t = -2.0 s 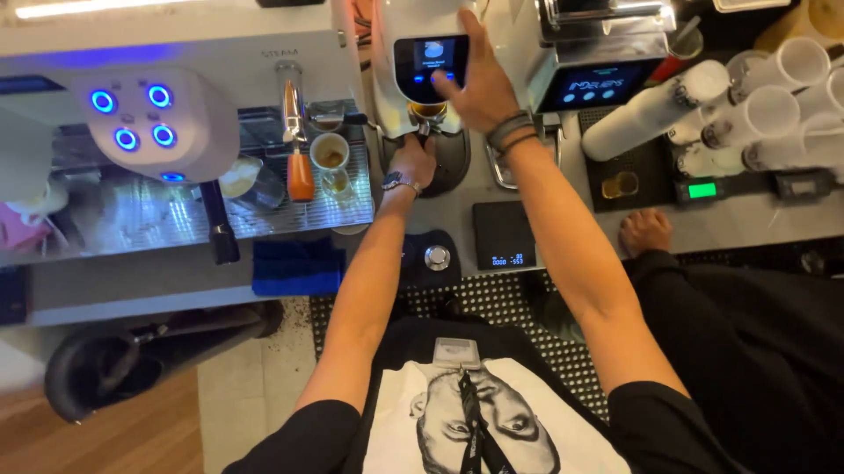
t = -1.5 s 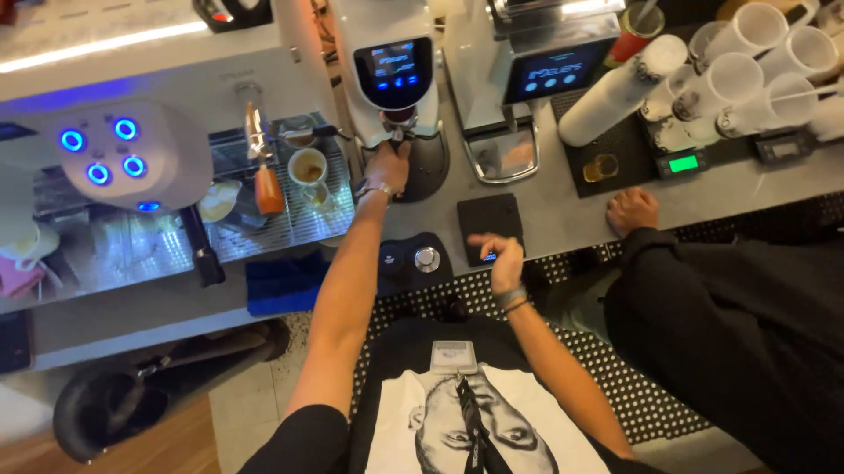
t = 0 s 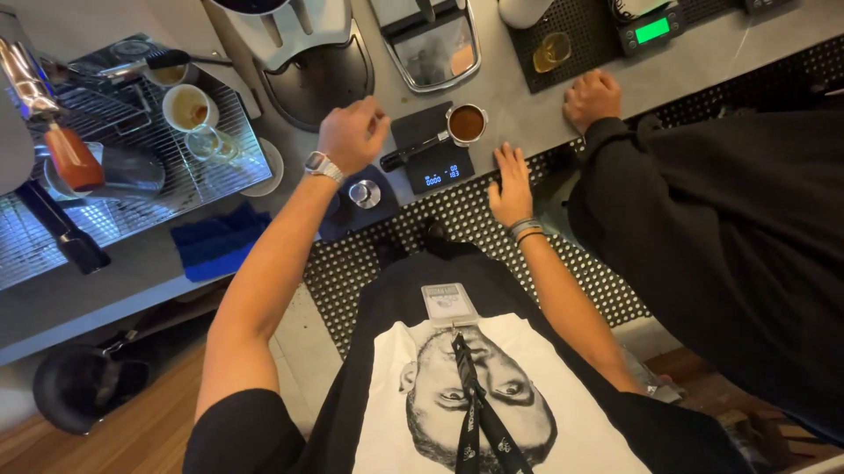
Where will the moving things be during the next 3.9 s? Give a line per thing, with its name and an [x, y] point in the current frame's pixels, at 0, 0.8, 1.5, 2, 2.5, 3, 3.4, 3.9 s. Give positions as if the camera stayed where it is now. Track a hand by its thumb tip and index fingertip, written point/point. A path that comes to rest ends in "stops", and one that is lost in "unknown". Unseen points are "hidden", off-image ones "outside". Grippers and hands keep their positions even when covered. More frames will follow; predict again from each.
black-handled portafilter: [443, 136] [393, 231] [355, 257] [372, 242] [370, 243] [365, 240] [371, 243] [369, 267]
steel coffee tamper: [364, 194] [364, 194] [364, 194] [382, 197] [365, 225] [358, 224] [360, 226] hidden
left hand: [390, 124]/[381, 120] [394, 256]/[374, 253] [365, 275]/[352, 281] [386, 269]/[375, 261] [375, 265]/[374, 252] [369, 261]/[371, 253] [373, 258]/[374, 253] [376, 286]/[372, 294]
right hand: [493, 182]/[495, 150] [445, 115]/[396, 136] [338, 162]/[368, 165] [376, 204]/[383, 194] [367, 224]/[374, 207] [372, 222]/[375, 214] [364, 232]/[370, 213] [363, 208]/[363, 202]

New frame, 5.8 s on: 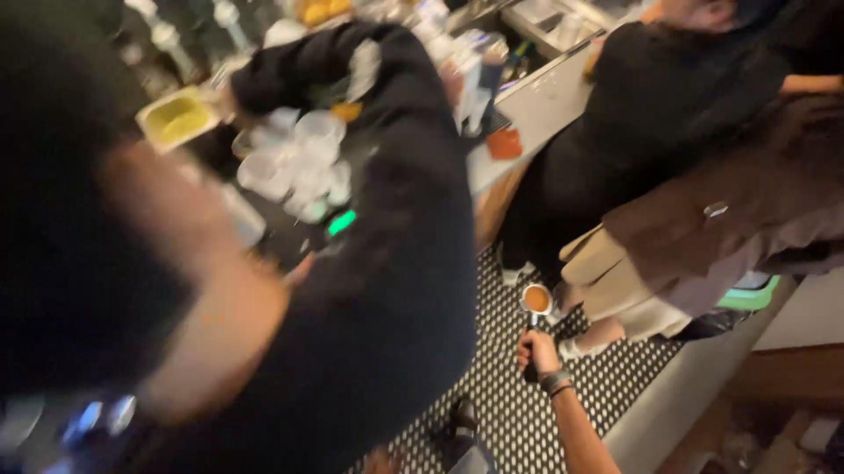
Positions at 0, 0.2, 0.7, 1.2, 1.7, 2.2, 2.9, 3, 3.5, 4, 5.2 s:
black-handled portafilter: [534, 317] [511, 350] outside outside outside outside outside outside outside stops
right hand: [521, 338]/[527, 348] [498, 384]/[509, 389] outside outside outside outside outside outside outside outside outside

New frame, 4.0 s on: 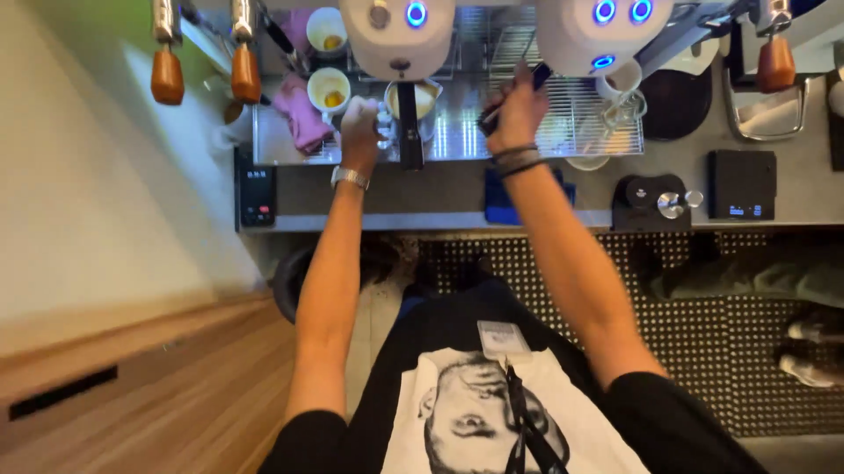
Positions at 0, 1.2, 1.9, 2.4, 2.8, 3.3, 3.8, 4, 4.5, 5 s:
black-handled portafilter: [520, 92] [528, 224] [488, 205] [341, 282] [346, 271] [444, 298] [469, 290] [458, 292] [458, 296] [443, 316]
grey cleaning cloth: hidden hidden hidden hidden hidden [389, 263] [366, 259] [379, 264] [408, 274] [410, 305]
left hand: [374, 114]/[375, 120] [596, 71]/[579, 5] [591, 219]/[569, 192] [323, 325]/[318, 327] [374, 343]/[369, 341] [395, 253]/[397, 256] [382, 250]/[367, 258] [396, 273]/[383, 280] [425, 292]/[412, 274] [421, 325]/[408, 289]
right hand: [520, 71]/[524, 89] [511, 243]/[520, 253] [504, 239]/[501, 253] [349, 300]/[357, 288] [354, 296]/[363, 281] [450, 305]/[424, 310] [477, 293]/[454, 307] [469, 294]/[449, 306] [457, 302]/[452, 319] [435, 339]/[450, 341]

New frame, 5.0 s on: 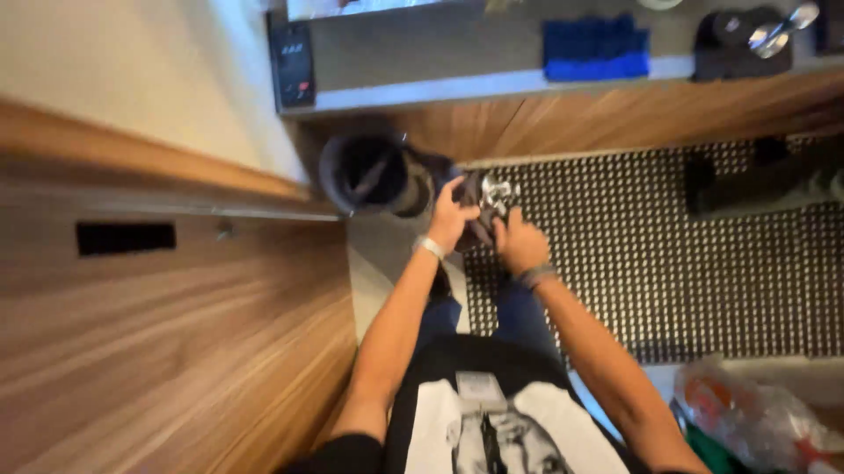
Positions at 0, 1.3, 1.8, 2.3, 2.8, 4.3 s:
black-handled portafilter: [498, 204] [587, 234] [572, 198] [606, 225] [574, 183] [570, 176]
grey cleaning cloth: [462, 198] [502, 218] [503, 205] [479, 201] [492, 193] [498, 164]
left hand: [475, 217]/[458, 183] [513, 208]/[513, 205] [585, 212]/[560, 164] [525, 200]/[513, 198] [554, 207]/[551, 141] [507, 153]/[505, 140]
right hand: [492, 226]/[507, 231] [600, 241]/[579, 259] [572, 223]/[566, 230] [620, 233]/[594, 260] [570, 204]/[565, 228] [583, 199]/[567, 215]

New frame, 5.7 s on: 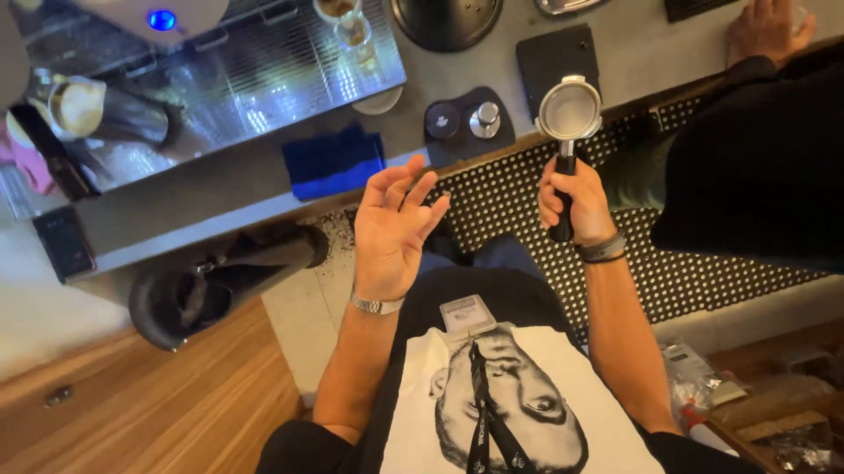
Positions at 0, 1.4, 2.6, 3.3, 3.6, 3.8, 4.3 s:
black-handled portafilter: [567, 138] [583, 54] stops
left hand: [428, 209]/[404, 174] [564, 59]/[553, 22] [549, 39]/[521, 21] [514, 44]/[461, 27] [512, 47]/[460, 30] [523, 44]/[472, 20] [528, 36]/[481, 2]
right hand: [551, 177]/[544, 179] [606, 124]/[597, 90] [529, 123]/[559, 115] [515, 135]/[522, 136] [511, 140]/[526, 138] [514, 137]/[531, 131] [528, 129]/[537, 122]

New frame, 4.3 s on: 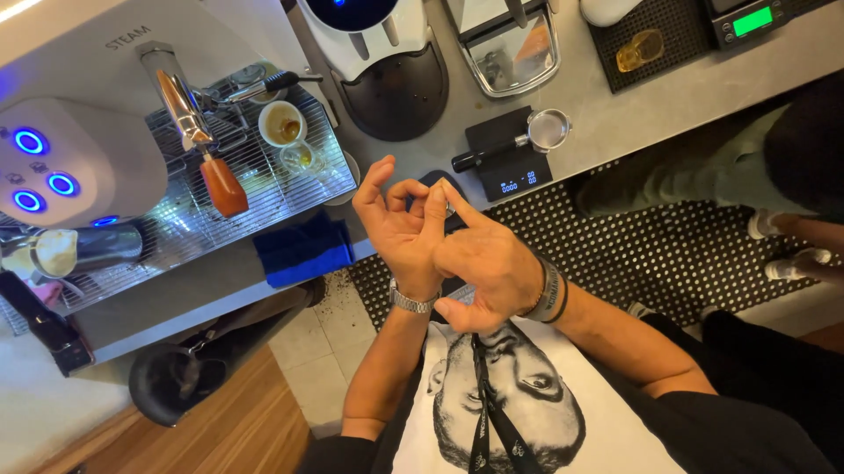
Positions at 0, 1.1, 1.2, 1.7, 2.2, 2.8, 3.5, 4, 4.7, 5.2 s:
left hand: [439, 188]/[389, 170] [359, 273]/[312, 263] [344, 279]/[321, 273] [359, 304]/[348, 285] [286, 318]/[275, 308] [262, 339]/[227, 315] [355, 305]/[305, 293] [444, 264]/[404, 263] [492, 256]/[442, 250] [497, 250]/[456, 246]
right hand: [428, 305]/[446, 282] [424, 228]/[422, 251] [380, 245]/[387, 253] [346, 267]/[323, 252] [318, 275]/[312, 272] [212, 448]/[252, 437] [317, 426]/[353, 396] [442, 391]/[459, 353] [574, 361]/[549, 344] [507, 364]/[521, 332]

